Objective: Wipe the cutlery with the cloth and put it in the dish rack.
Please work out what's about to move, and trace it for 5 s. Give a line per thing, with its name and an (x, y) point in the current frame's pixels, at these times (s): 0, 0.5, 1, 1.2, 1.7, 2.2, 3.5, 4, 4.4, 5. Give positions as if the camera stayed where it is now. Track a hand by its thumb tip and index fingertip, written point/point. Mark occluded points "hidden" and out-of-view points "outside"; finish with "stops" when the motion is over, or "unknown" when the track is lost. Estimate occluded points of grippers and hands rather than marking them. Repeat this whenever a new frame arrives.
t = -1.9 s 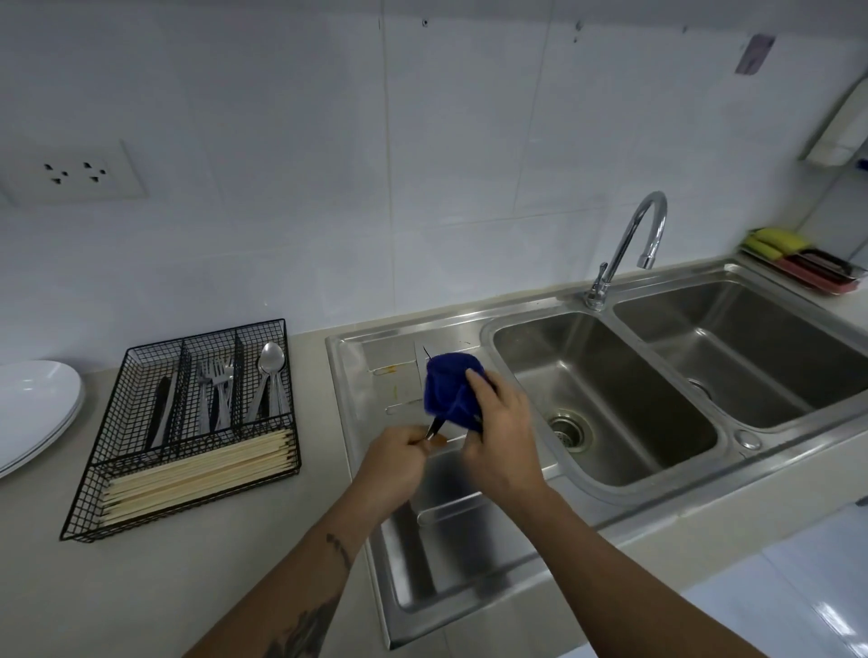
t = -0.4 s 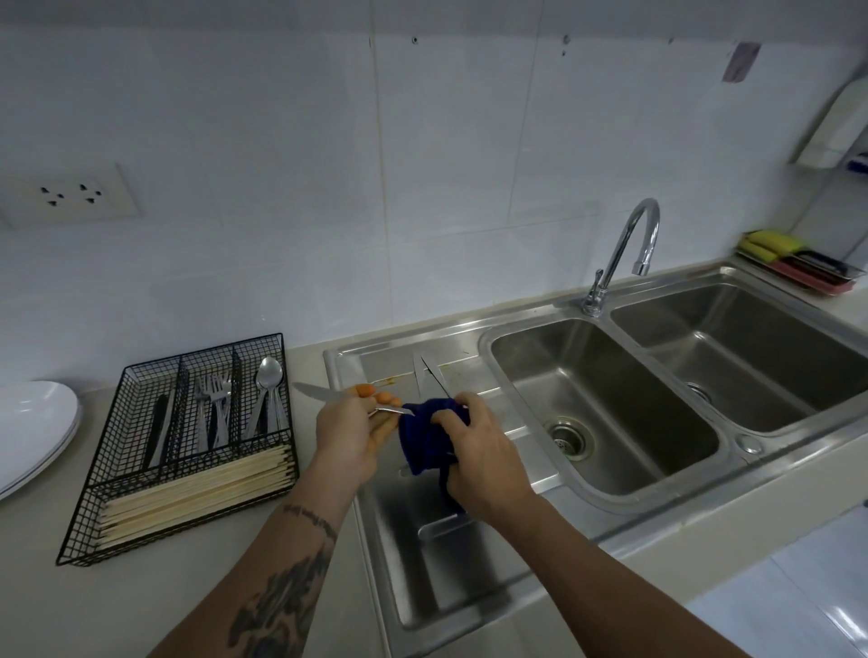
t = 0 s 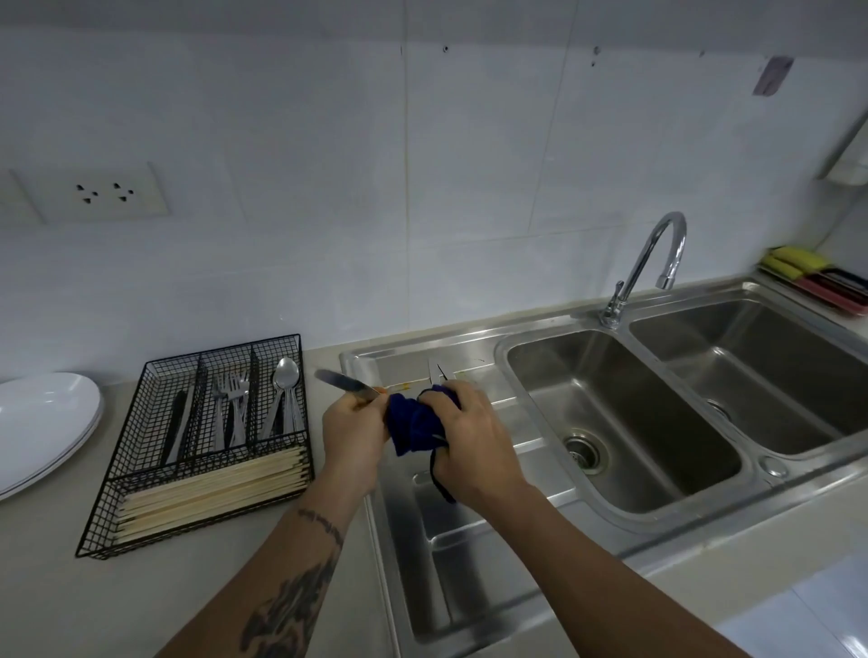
blue cloth: (418, 423) (392, 458) (373, 421) (375, 425) (413, 411) (489, 417) (509, 410) (467, 418) (512, 414) (483, 427)
steel table knife: (369, 393) (305, 398) (155, 389) (164, 386) (172, 405) (180, 425) stops
steel table knife: (435, 377) (435, 377) (435, 377) (435, 377) (435, 377) (435, 377) (430, 424) (428, 425) (451, 421) (438, 437)
left hand: (384, 400)/(389, 394) (319, 403)/(326, 404) (157, 387)/(164, 401) (164, 402)/(170, 408) (222, 391)/(218, 383) (444, 405)/(437, 401) (409, 443)/(409, 436) (410, 427)/(411, 435) (412, 427)/(423, 433) (418, 435)/(421, 448)
right hand: (435, 449)/(426, 396) (409, 461)/(394, 418) (401, 423)/(369, 392) (401, 426)/(369, 396) (435, 417)/(410, 384) (504, 416)/(490, 384) (516, 417)/(511, 395) (476, 447)/(468, 413) (518, 433)/(510, 397) (491, 449)/(477, 408)

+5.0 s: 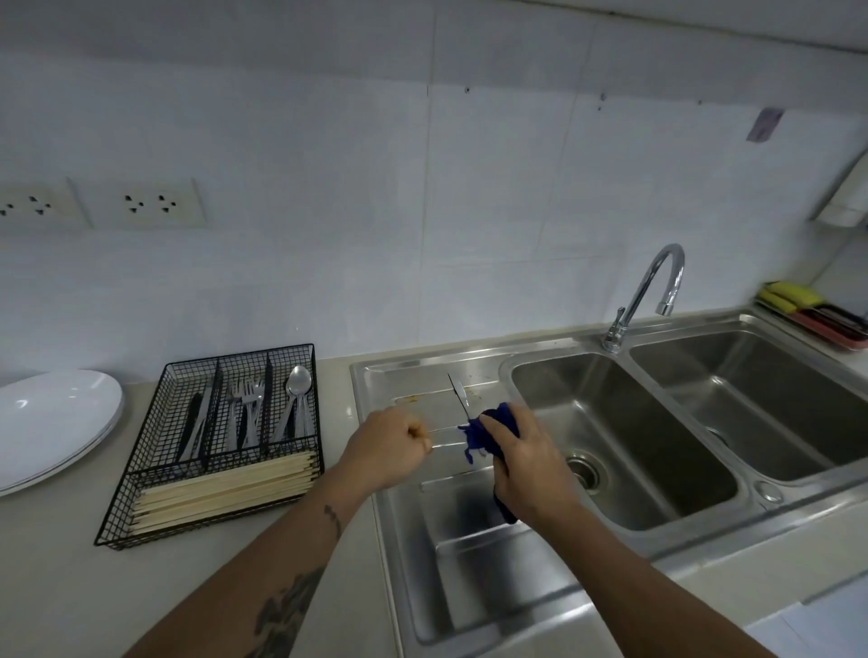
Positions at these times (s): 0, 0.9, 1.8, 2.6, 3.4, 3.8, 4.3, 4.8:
blue cloth: (490, 437) (457, 434) (484, 438) (450, 437) (430, 446) (428, 436) (433, 441) (402, 435)
steel table knife: (446, 445) (426, 445) (436, 449) (386, 405) (364, 423) (355, 426) (296, 435) (190, 413)
left hand: (429, 441)/(431, 453) (417, 439)/(420, 451) (420, 445)/(430, 462) (414, 424)/(409, 417) (394, 429)/(401, 429) (388, 430)/(397, 425) (310, 432)/(314, 433) (181, 432)/(198, 423)
right hand: (496, 458)/(484, 418) (460, 452)/(456, 411) (497, 464)/(486, 418) (458, 484)/(452, 424) (438, 482)/(425, 401) (429, 469)/(416, 405) (452, 493)/(433, 425) (426, 482)/(405, 424)

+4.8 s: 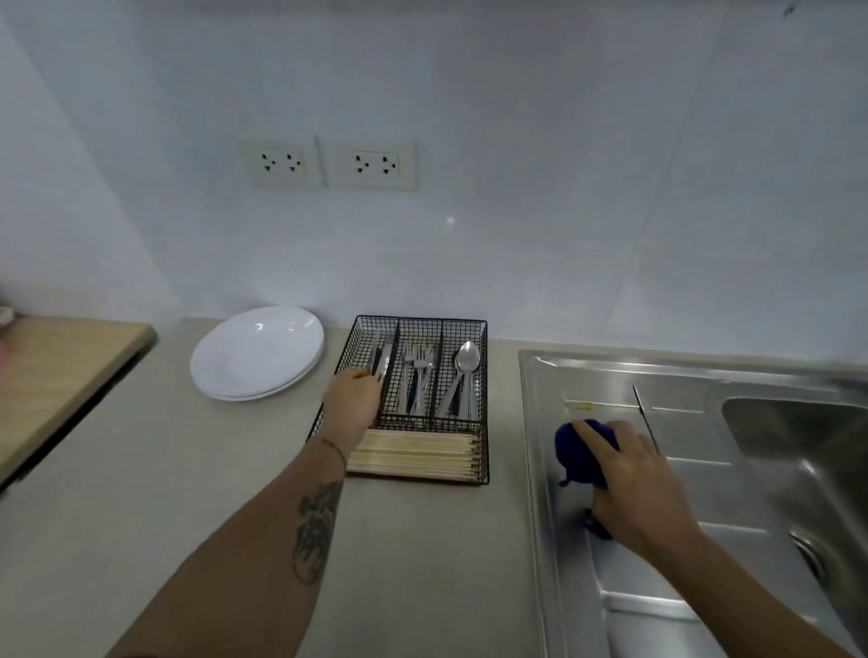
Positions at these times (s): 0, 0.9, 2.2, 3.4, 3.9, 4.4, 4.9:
blue cloth: (582, 453) (725, 456) (705, 526) (626, 465) (620, 458) (650, 469) (671, 443)
steel table knife: (378, 373) (365, 389) stops
steel table knife: (646, 418) (646, 418) (639, 460) (592, 457) (582, 456) (587, 485) (573, 439)
left hand: (369, 389)/(384, 385) (438, 381)/(441, 367) (630, 480)/(611, 466) (575, 459)/(581, 466) (569, 452)/(581, 462) (563, 479)/(576, 490) (566, 446)/(576, 449)
right hand: (603, 518)/(587, 443) (731, 502)/(734, 429) (731, 567)/(702, 495) (642, 528)/(634, 449) (634, 519)/(631, 438) (671, 531)/(659, 451) (687, 492)/(691, 414)

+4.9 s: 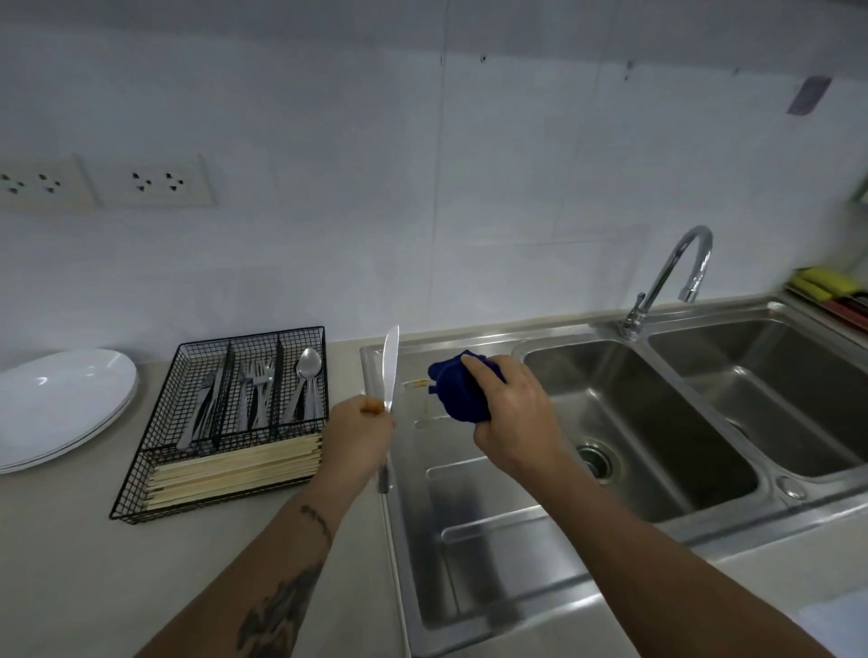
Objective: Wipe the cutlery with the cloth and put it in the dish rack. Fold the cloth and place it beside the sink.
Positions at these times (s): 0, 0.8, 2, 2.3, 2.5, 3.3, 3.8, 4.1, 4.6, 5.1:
blue cloth: (461, 388) (430, 421) (430, 425) (435, 437) (429, 436) (364, 431) (358, 418) (362, 415) (373, 415) (388, 427)
steel table knife: (388, 404) (368, 397) (344, 403) (347, 397) (353, 397) (188, 402) (199, 388) (205, 390) (210, 397) (210, 397)
left hand: (387, 414)/(396, 414) (397, 413)/(398, 398) (357, 401)/(370, 407) (359, 398)/(372, 408) (367, 400)/(381, 414) (197, 432)/(199, 438) (197, 418)/(202, 421) (201, 418)/(205, 413) (209, 412)/(208, 405) (342, 433)/(353, 393)
right hand: (478, 423)/(470, 361) (446, 472)/(437, 402) (446, 477)/(435, 408) (443, 481)/(435, 416) (436, 485)/(430, 418) (377, 476)/(366, 414) (373, 453)/(359, 398) (379, 444)/(363, 394) (385, 441)/(376, 388) (397, 432)/(387, 390)

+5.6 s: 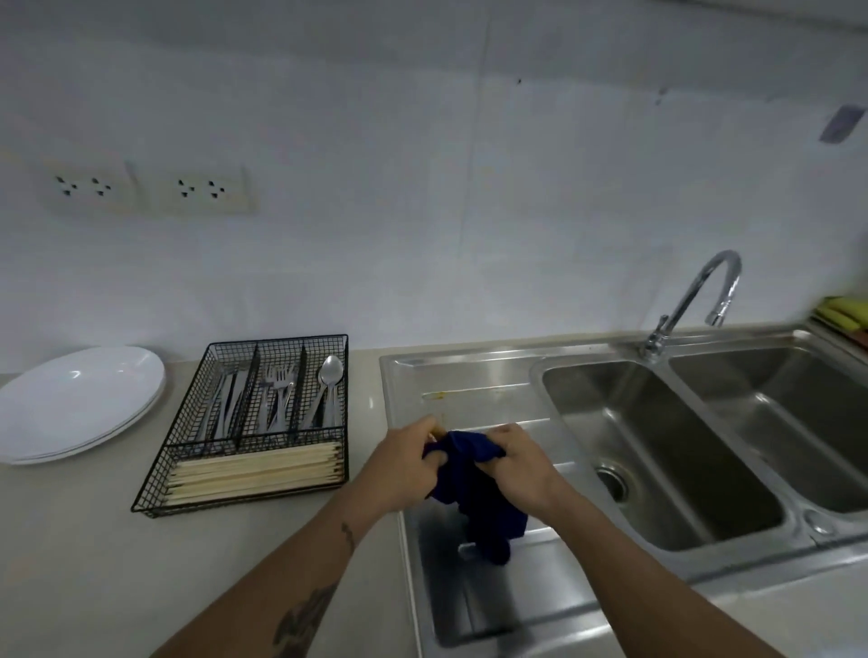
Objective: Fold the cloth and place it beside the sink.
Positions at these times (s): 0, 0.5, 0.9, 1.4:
blue cloth: (475, 486) (529, 474) (559, 543) (562, 554)
left hand: (442, 453)/(449, 440) (518, 432)/(529, 425) (535, 517)/(544, 516) (554, 540)/(535, 511)
right hand: (490, 464)/(487, 475) (543, 459)/(541, 447) (579, 525)/(573, 529) (581, 540)/(551, 503)

